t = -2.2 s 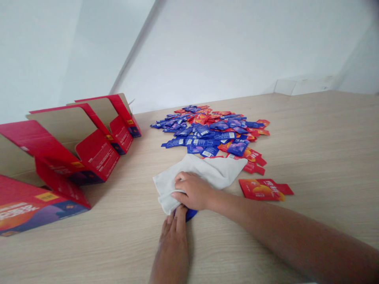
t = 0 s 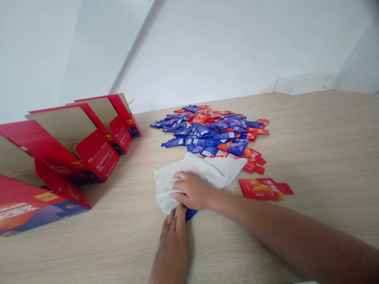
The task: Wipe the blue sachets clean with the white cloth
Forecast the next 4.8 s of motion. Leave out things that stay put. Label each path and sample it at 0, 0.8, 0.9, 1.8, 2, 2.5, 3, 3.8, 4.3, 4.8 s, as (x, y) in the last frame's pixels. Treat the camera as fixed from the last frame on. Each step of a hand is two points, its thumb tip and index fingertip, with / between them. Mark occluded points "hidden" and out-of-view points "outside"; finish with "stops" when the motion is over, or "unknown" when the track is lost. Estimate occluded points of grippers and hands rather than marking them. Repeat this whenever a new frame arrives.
left hand: (173, 231)/(185, 206) (174, 230)/(184, 206) (173, 231)/(184, 206) (174, 231)/(184, 206) (172, 233)/(184, 207) (172, 234)/(184, 207) (173, 231)/(184, 205) (172, 234)/(184, 207) (169, 240)/(181, 209) (172, 225)/(183, 202)

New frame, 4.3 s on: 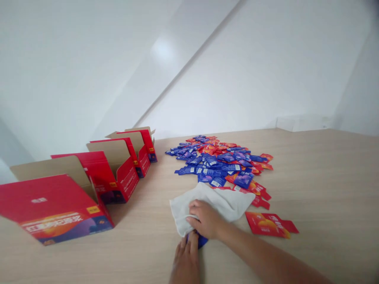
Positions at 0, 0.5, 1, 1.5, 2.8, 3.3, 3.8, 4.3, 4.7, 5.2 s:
white cloth: (208, 198) (210, 197) (208, 194) (211, 191) stops
blue sachet: (201, 240) (200, 234) (199, 229) (201, 224) (195, 219) (189, 219) stops
left hand: (187, 259)/(195, 233) (190, 245)/(197, 227) (187, 241)/(198, 223) (192, 227)/(200, 222) (198, 227)/(200, 225) (199, 228)/(201, 224) (201, 230)/(202, 223) (199, 231)/(201, 223) stops
right hand: (188, 220)/(190, 220) (190, 218)/(191, 218) (190, 214)/(190, 214) (192, 209)/(193, 210) (192, 206)/(192, 209) (192, 206)/(191, 208) (191, 208)/(194, 212) (191, 208)/(189, 209) (192, 207)/(192, 211) (192, 208)/(190, 208)

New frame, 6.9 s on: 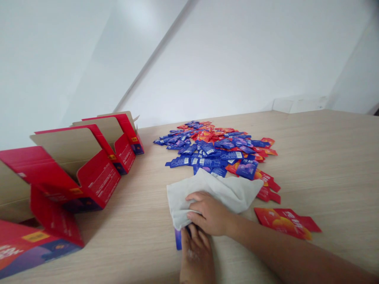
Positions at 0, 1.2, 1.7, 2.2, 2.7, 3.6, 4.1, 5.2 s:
right hand: (188, 217)/(191, 219) (187, 219)/(189, 222) (188, 224)/(191, 226) (188, 221)/(190, 222) (188, 222)/(180, 215) (188, 221)/(182, 213) (190, 223)/(187, 221) (189, 220)/(185, 217)

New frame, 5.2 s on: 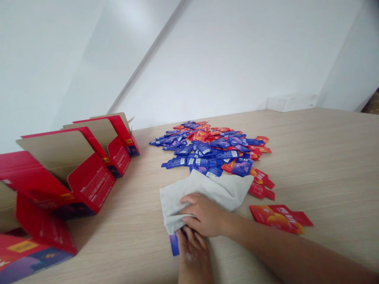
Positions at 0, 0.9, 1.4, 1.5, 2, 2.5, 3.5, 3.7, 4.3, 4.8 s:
white cloth: (203, 189) (204, 189) (209, 187) (210, 186) (210, 187) (203, 190) (206, 189) (204, 189) (197, 193) (203, 188)
blue sachet: (176, 237) (176, 237) (175, 231) (176, 230) (176, 230) (177, 238) (175, 235) (176, 239) (180, 249) (177, 233)
left hand: (196, 245)/(193, 231) (194, 247)/(192, 230) (196, 245)/(193, 232) (196, 245)/(193, 233) (198, 242)/(195, 230) (197, 245)/(194, 227) (197, 244)/(194, 228) (197, 245)/(195, 228) (197, 252)/(198, 237) (187, 244)/(194, 230)
right hand: (184, 221)/(181, 219) (183, 225)/(175, 219) (185, 218)/(178, 213) (185, 217)/(180, 213) (185, 216)/(179, 211) (182, 225)/(180, 223) (183, 219)/(183, 218) (183, 219)/(174, 214) (177, 237)/(174, 235) (180, 224)/(181, 224)

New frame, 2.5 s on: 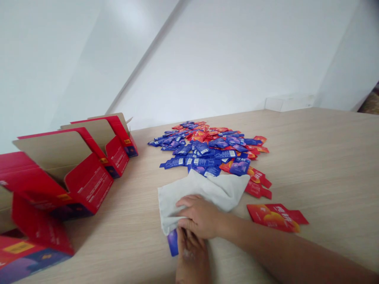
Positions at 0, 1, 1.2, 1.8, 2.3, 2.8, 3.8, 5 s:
blue sachet: (174, 238) (172, 235) (173, 239) (177, 249) (174, 233) (177, 225) (174, 233) (174, 236)
left hand: (194, 245)/(192, 227) (194, 244)/(192, 229) (194, 245)/(192, 229) (194, 251)/(195, 237) (183, 244)/(191, 230) (186, 240)/(189, 232) (182, 252)/(182, 237) (183, 252)/(182, 237)
right hand: (179, 226)/(177, 223) (179, 219)/(180, 219) (179, 220)/(171, 214) (173, 237)/(171, 235) (177, 224)/(178, 224) (182, 215)/(184, 213) (180, 219)/(178, 217) (178, 223)/(177, 223)

